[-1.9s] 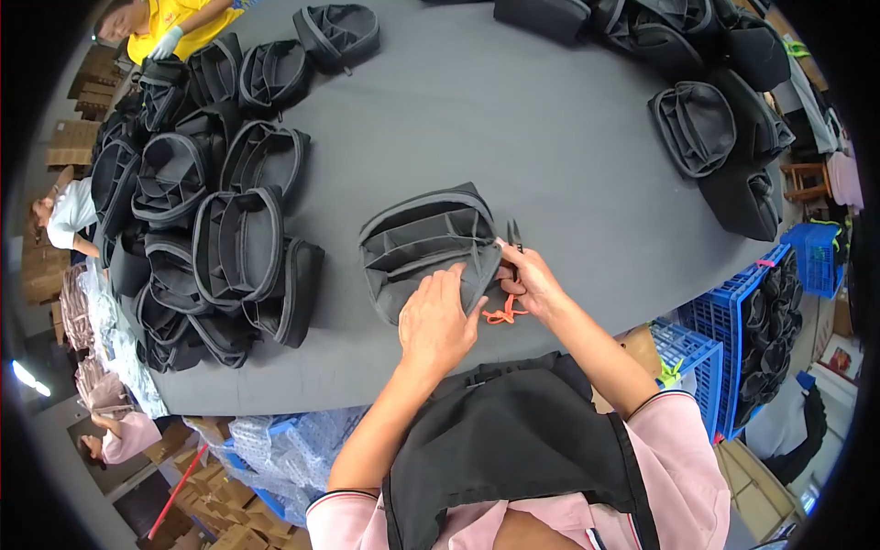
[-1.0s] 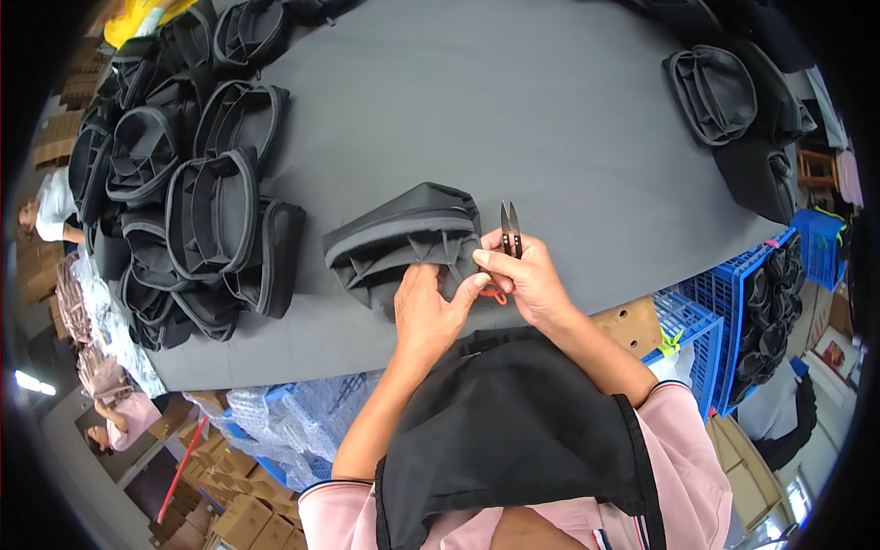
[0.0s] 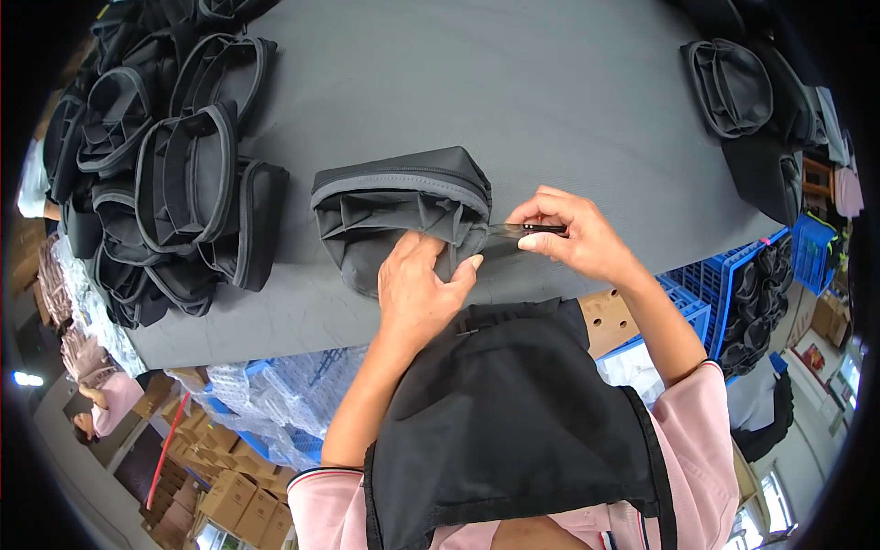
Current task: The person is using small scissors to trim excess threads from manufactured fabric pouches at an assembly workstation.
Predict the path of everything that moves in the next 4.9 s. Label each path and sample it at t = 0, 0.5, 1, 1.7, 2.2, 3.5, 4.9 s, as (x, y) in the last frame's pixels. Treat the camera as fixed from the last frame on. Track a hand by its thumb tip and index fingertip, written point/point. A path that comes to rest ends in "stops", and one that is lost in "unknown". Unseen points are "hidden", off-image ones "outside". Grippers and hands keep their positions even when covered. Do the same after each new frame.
small black thread snips with orange loop: (528, 228) (520, 228) (516, 232) (519, 237) (496, 264) (517, 219) (510, 259)
black fabric pouch with dividers: (401, 220) (403, 222) (404, 221) (400, 213) (405, 211) (407, 229) (408, 256)
left hand: (469, 265)/(445, 246) (474, 269)/(447, 251) (474, 265)/(444, 253) (463, 230)/(442, 232) (473, 228)/(450, 231) (479, 283)/(477, 260) (457, 261)/(464, 249)
right hand: (522, 243)/(516, 226) (524, 242)/(512, 220) (528, 238)/(520, 224) (515, 246)/(513, 224) (501, 273)/(502, 251) (495, 237)/(500, 208) (507, 268)/(502, 248)

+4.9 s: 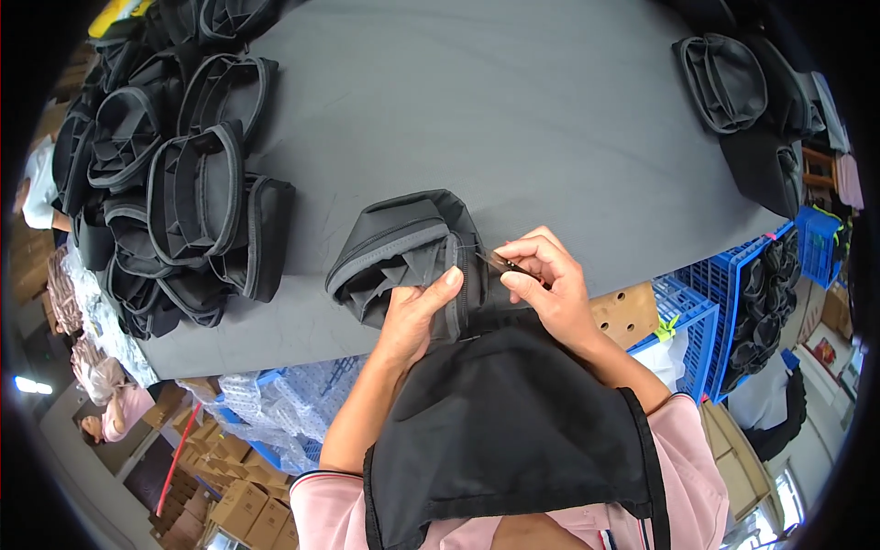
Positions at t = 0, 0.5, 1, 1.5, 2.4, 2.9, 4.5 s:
small black thread snips with orange loop: (507, 265) (494, 264) (507, 252) (455, 177) (508, 254) (496, 248) (500, 238)
black fabric pouch with dividers: (410, 265) (407, 267) (441, 246) (412, 258) (417, 272) stops
left hand: (456, 269)/(464, 258) (458, 275)/(466, 257) (387, 187)/(429, 184) (483, 228)/(452, 229) (467, 228)/(441, 228) (465, 226)/(444, 225) (464, 221)/(442, 222)
right hand: (505, 275)/(500, 255) (495, 271)/(492, 250) (476, 262)/(499, 236) (438, 186)/(446, 183) (495, 266)/(494, 249) (501, 257)/(497, 237) (501, 251)/(493, 230)

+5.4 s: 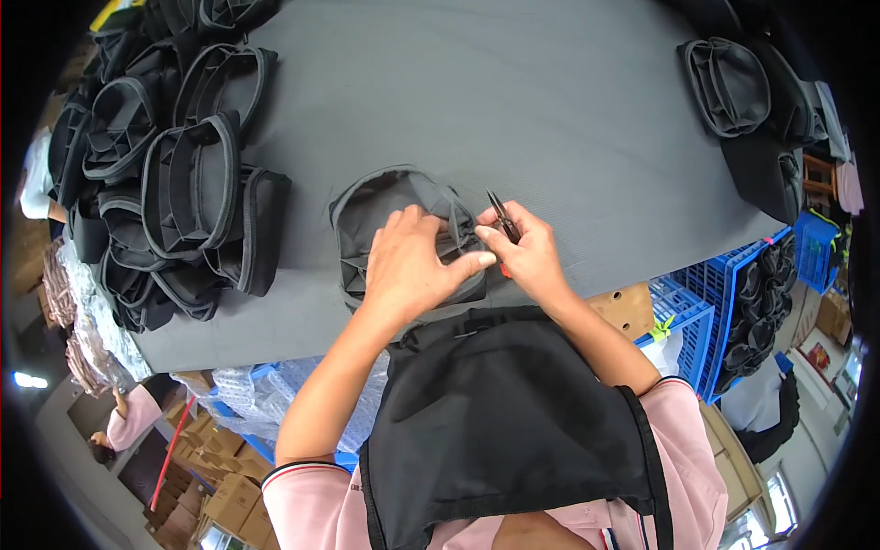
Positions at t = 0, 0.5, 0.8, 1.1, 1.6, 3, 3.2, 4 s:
small black thread snips with orange loop: (505, 220) (490, 217) (497, 213) (502, 215) (513, 210) (508, 210) (511, 235) (462, 205)
black fabric pouch with dividers: (408, 239) (403, 257) (406, 255) (415, 256) (420, 256) (410, 246) (411, 246) (408, 270)
left hand: (474, 238)/(436, 236) (442, 249)/(437, 240) (448, 241)/(437, 237) (462, 238)/(448, 228) (469, 244)/(454, 227) (465, 223)/(446, 231) (465, 225)/(446, 234) (478, 264)/(463, 248)
right hand: (479, 234)/(483, 225) (472, 230)/(475, 225) (474, 229)/(474, 226) (478, 230)/(479, 222) (495, 231)/(484, 224) (483, 234)/(482, 223) (497, 241)/(503, 222) (448, 234)/(471, 219)

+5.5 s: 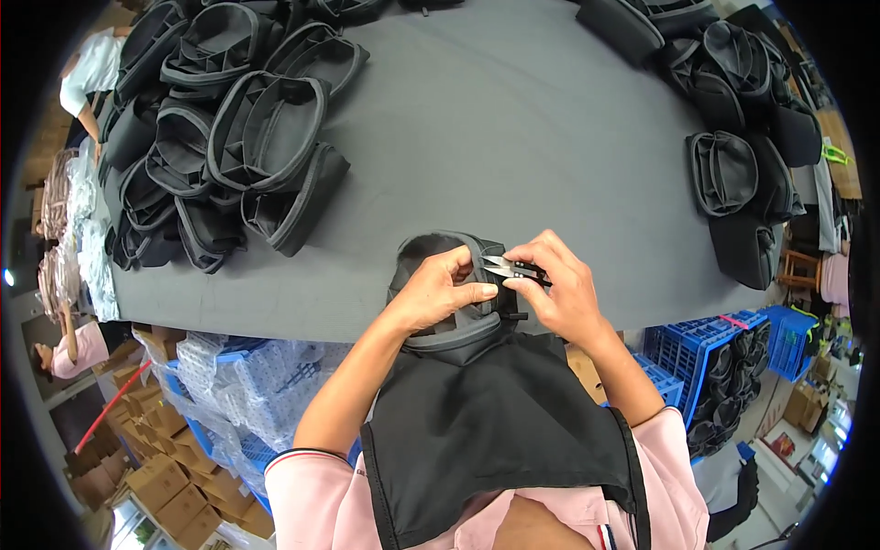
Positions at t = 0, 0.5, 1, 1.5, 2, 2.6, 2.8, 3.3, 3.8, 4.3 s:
small black thread snips with orange loop: (517, 269) (523, 272) (508, 267) (530, 290) (515, 312) (508, 307) (515, 309) (571, 280) (634, 188) (657, 28)
black fabric pouch with dividers: (448, 290) (449, 290) (450, 292) (448, 293) (455, 296) (453, 292) (457, 292) (318, 142) (132, 91) (132, 91)
black fabric pouch with dividers: (620, 27) (620, 27) (620, 27) (620, 27) (620, 27) (620, 27) (620, 27) (620, 27) (620, 27) (637, 10)
left hand: (496, 289)/(486, 276) (501, 290)/(479, 282) (501, 296)/(493, 281) (487, 271)/(477, 280) (478, 265)/(482, 272) (475, 261)/(483, 266) (477, 263)/(478, 271) (255, 125)/(258, 153) (150, 110)/(109, 113) (361, 12)/outside
right hand: (515, 278)/(518, 258) (524, 279)/(526, 260) (525, 273)/(521, 257) (528, 299)/(532, 283) (511, 319)/(517, 300) (509, 311)/(513, 296) (512, 313)/(516, 297) (550, 280)/(559, 265) (623, 177)/(609, 182) (651, 34)/(658, 28)

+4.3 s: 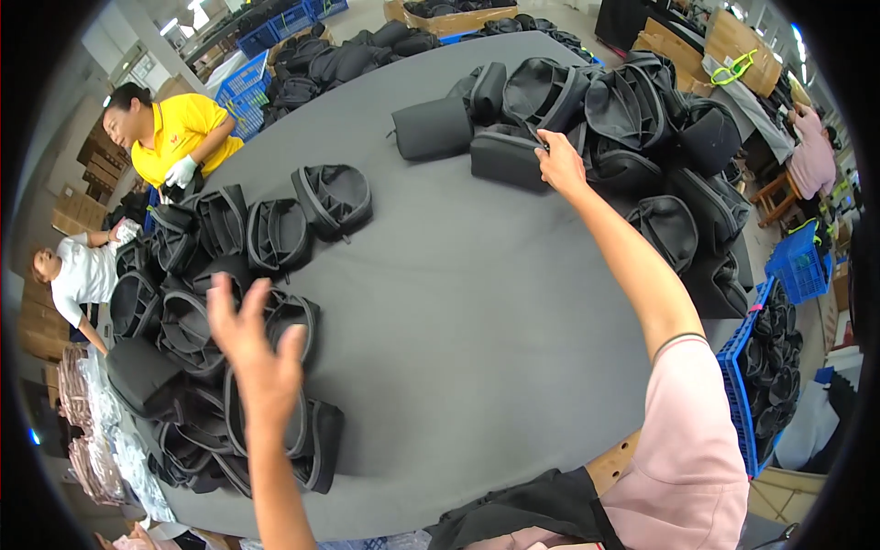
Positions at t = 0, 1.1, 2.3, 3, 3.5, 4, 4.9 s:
small black thread snips with orange loop: (540, 140) (547, 407) (525, 415) (521, 421) (527, 416) (520, 422) (518, 418)
black fabric pouch with dividers: (510, 159) (458, 405) (441, 429) stops
left hand: (290, 334)/(260, 288) (502, 445)/(477, 433) (496, 434)/(469, 454) stops
right hand: (537, 153)/(541, 138) (534, 402)/(531, 398) (504, 429)/(508, 427) (518, 426)/(521, 410) (524, 424)/(522, 410) (527, 425)/(524, 413) (525, 424)/(516, 412)

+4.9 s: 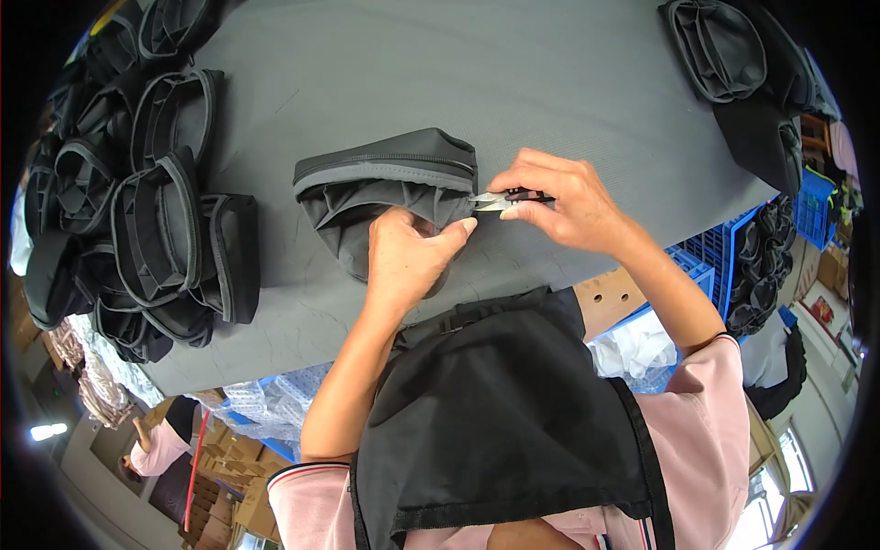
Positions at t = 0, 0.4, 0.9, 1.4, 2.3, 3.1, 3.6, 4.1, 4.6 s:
small black thread snips with orange loop: (506, 199) (509, 201) (501, 205) (501, 205) (498, 186) (495, 244) (481, 251) (505, 257) (459, 228)
left hand: (467, 224)/(430, 240) (465, 225)/(430, 243) (465, 222)/(431, 242) (468, 223)/(442, 244) (459, 213)/(441, 232) (467, 199)/(432, 230) (466, 197)/(438, 222) (460, 208)/(430, 225) (412, 264)/(392, 242)
right hand: (516, 212)/(503, 189) (511, 213)/(501, 191) (508, 214)/(505, 193) (508, 213)/(503, 191) (480, 201)/(488, 194) (495, 255)/(498, 230) (493, 261)/(487, 238) (491, 263)/(492, 236) (451, 232)/(446, 217)

